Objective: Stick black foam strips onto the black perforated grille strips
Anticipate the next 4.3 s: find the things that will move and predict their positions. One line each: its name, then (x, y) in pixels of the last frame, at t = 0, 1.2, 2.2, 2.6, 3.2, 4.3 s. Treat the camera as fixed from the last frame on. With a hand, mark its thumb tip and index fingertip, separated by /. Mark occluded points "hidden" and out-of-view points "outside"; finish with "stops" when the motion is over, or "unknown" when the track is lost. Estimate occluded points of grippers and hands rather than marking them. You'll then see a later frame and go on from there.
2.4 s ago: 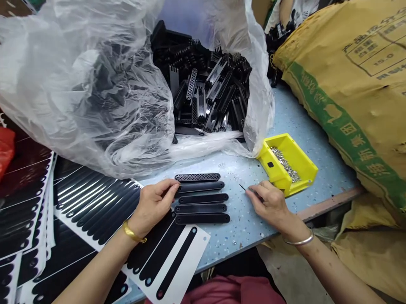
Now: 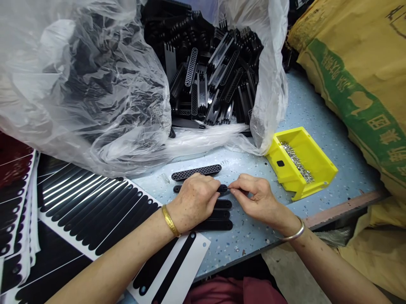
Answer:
thin black pick tool: (233, 188) (244, 182) hidden hidden hidden hidden
foam-covered black grille strip: (204, 189) (202, 188) (205, 191) (206, 191) (206, 190) (196, 193)
left hand: (218, 191)/(219, 193) (217, 192)/(219, 191) (203, 193)/(207, 194) (203, 194)/(207, 191) (203, 193)/(212, 185) (221, 222)/(227, 200)
right hand: (234, 189)/(229, 193) (250, 184)/(246, 181) (224, 190)/(228, 194) (225, 186)/(230, 193) (225, 186)/(231, 193) (220, 189)/(224, 195)

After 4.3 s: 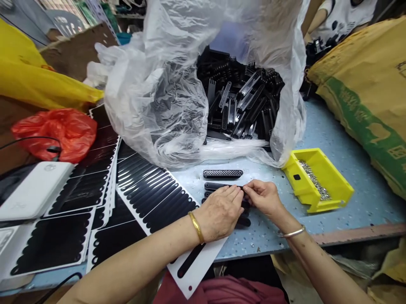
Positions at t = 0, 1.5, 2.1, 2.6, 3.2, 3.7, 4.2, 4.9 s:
foam-covered black grille strip: (223, 187) (230, 187) (226, 195) stops
black foam strip: (191, 259) (191, 259) (191, 259) (191, 259) (191, 259) (209, 256) (231, 227) (258, 188)
white backing sheet of foam strips: (166, 208) (166, 208) (166, 208) (168, 216) (173, 220) (172, 216) (167, 218) (166, 218)
left hand: (244, 210)/(248, 195) (226, 183)/(213, 184) (173, 240)/(172, 245) (173, 281)/(180, 284) (182, 294)/(187, 290) (184, 297)/(192, 289) (177, 286)/(184, 277) (201, 176)/(205, 167)
right hand: (243, 187)/(245, 193) (239, 188)/(244, 192) (257, 232)/(256, 243) (214, 278)/(206, 285) (229, 279)/(214, 280) (184, 298)/(193, 300) (263, 244)/(259, 239) (285, 184)/(283, 177)

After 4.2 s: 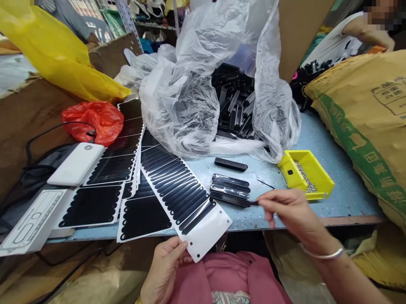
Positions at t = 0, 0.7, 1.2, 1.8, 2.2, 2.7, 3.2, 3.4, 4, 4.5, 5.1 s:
black foam strip: (236, 200) (259, 172) (259, 164) (237, 168) (230, 169) stops
left hand: (194, 238)/(197, 237) (211, 164)/(214, 158) (218, 171)/(220, 168) (216, 172)/(219, 168) (215, 172)/(219, 169) (215, 173)/(219, 169) (216, 173)/(219, 169) (216, 171)/(219, 169) (217, 168)/(219, 169) stops
right hand: (260, 203)/(257, 203) (278, 165)/(277, 161) (278, 167)/(280, 163) (257, 165)/(259, 164) (247, 165)/(249, 164) (244, 167)/(247, 167) (244, 167)/(247, 167) (243, 167)/(246, 167) (244, 168)/(246, 168) (243, 171)/(245, 170) (245, 171)/(244, 171)

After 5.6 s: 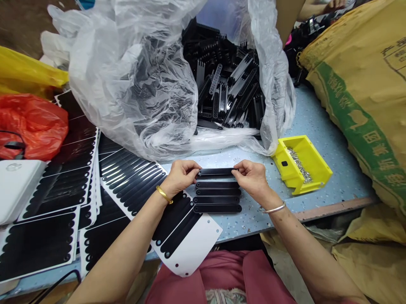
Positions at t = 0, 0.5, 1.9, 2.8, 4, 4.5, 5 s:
left hand: (201, 170)/(202, 171) (201, 171)/(203, 171) (207, 174)/(211, 171) (211, 175)/(209, 166) (214, 169)/(212, 172) stops

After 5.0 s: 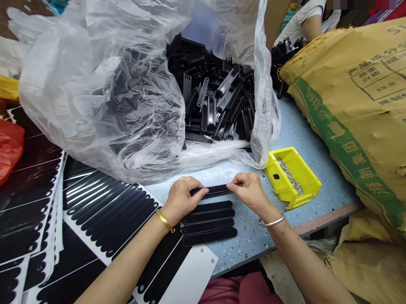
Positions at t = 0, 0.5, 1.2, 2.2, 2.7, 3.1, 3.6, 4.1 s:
black perforated grille strip: (211, 191) (211, 191) (210, 191) (209, 192) (211, 192) (211, 192) (206, 192) (205, 204)
black foam strip: (211, 190) (211, 189) (210, 189) (209, 191) (211, 191) (211, 191) (206, 191) (205, 203)
left hand: (207, 188)/(205, 192) (207, 188)/(205, 192) (207, 188)/(205, 192) (222, 187)/(209, 185) (205, 197)/(221, 188) (206, 203)/(225, 194) (162, 206)/(177, 193) (172, 226)/(173, 197)
right hand: (229, 185)/(231, 190) (228, 184)/(232, 189) (226, 184)/(235, 187) (229, 186)/(228, 186) (225, 193)/(217, 186) (223, 193)/(218, 192) (227, 195)/(221, 191) (214, 209)/(217, 194)

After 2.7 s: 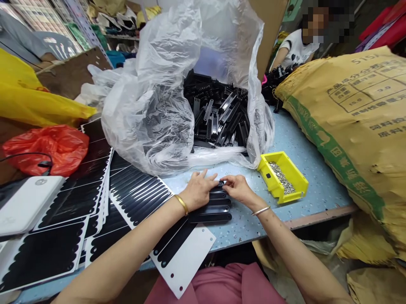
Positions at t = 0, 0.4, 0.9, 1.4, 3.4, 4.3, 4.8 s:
black perforated grille strip: (212, 185) (212, 185) (208, 186) (206, 192) hidden hidden hidden
bunch of foam-covered grille strips: (210, 210) (210, 210) (210, 210) (210, 211) outside hidden hidden
black foam strip: (212, 184) (212, 185) (208, 185) (206, 191) hidden hidden hidden
tan woven sack: hidden hidden hidden hidden (210, 275) (199, 288) (200, 279)
left hand: (206, 188)/(220, 182) (207, 192)/(223, 187) (174, 192)/(185, 184) (181, 199)/(182, 183) (210, 276)/(206, 272) (195, 275)/(197, 287) (191, 268)/(192, 278)
right hand: (223, 187)/(217, 182) (222, 187)/(218, 186) (225, 189)/(220, 186) (212, 195)/(216, 186) outside (205, 241)/(203, 236) unknown

